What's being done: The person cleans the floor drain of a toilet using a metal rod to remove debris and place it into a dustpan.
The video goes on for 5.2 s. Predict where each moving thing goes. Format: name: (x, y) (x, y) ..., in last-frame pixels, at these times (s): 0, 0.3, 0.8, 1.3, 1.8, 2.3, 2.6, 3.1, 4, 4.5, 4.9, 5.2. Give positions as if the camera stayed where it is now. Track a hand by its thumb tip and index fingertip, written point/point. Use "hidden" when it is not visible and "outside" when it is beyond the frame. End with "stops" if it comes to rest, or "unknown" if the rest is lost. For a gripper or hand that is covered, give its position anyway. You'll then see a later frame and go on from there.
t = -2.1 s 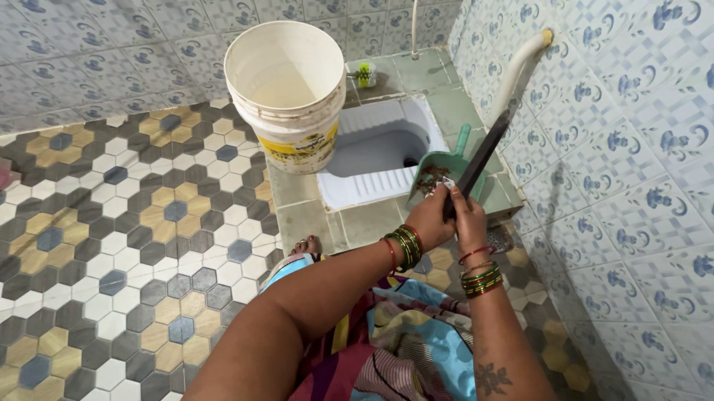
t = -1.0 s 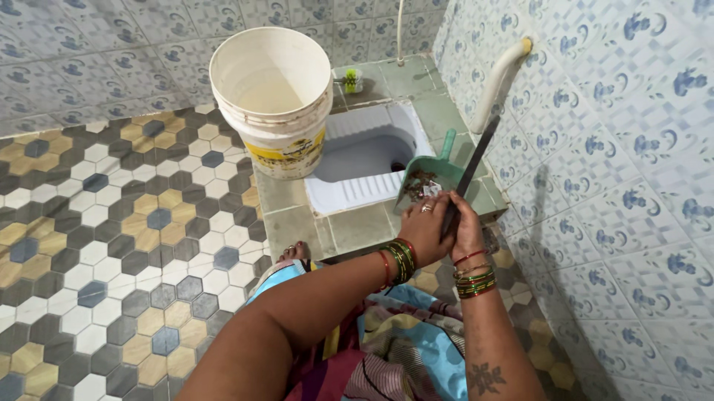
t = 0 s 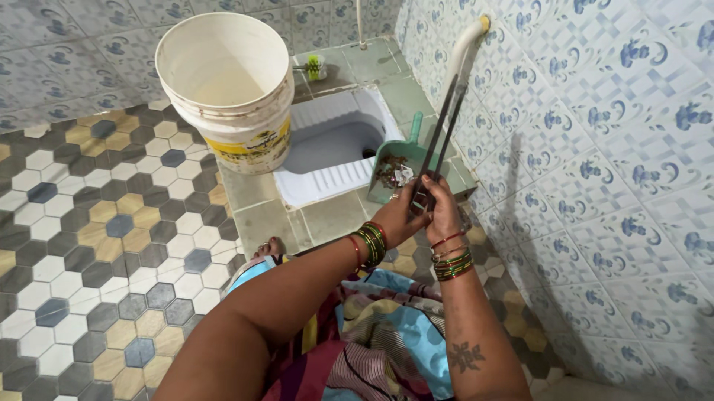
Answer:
long dark metal tongs: (438, 144) (435, 142) (441, 144) (430, 172) (433, 164) (436, 160) (438, 167) (435, 161) (463, 172) (464, 183) (466, 189) (462, 189)
left hand: (430, 217)/(416, 175) (429, 219)/(414, 177) (428, 214)/(416, 174) (432, 212)/(412, 175) (422, 207)/(420, 182) (429, 217)/(422, 179) (415, 211)/(421, 194) (428, 209)/(423, 192) (431, 236)/(433, 213) (418, 241)/(411, 231) (417, 243)/(410, 229) (422, 246)/(411, 229)
right hand: (429, 179)/(424, 178) (432, 178)/(425, 175) (439, 176)/(428, 175) (408, 207)/(408, 209) (427, 186)/(421, 188) (428, 189)/(427, 181) (418, 189)/(425, 186) (433, 181)/(450, 168) (447, 180)/(434, 175) (463, 175)/(446, 174) (470, 173)/(448, 173) (469, 171)/(448, 174)

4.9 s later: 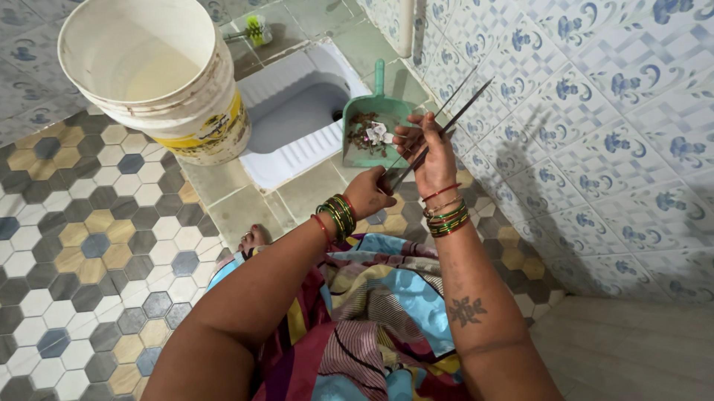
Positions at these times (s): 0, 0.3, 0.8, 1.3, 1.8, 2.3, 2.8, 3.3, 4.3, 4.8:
long dark metal tongs: (434, 136) (430, 136) (432, 135) (430, 133) (429, 133) (429, 131) (425, 127) stops

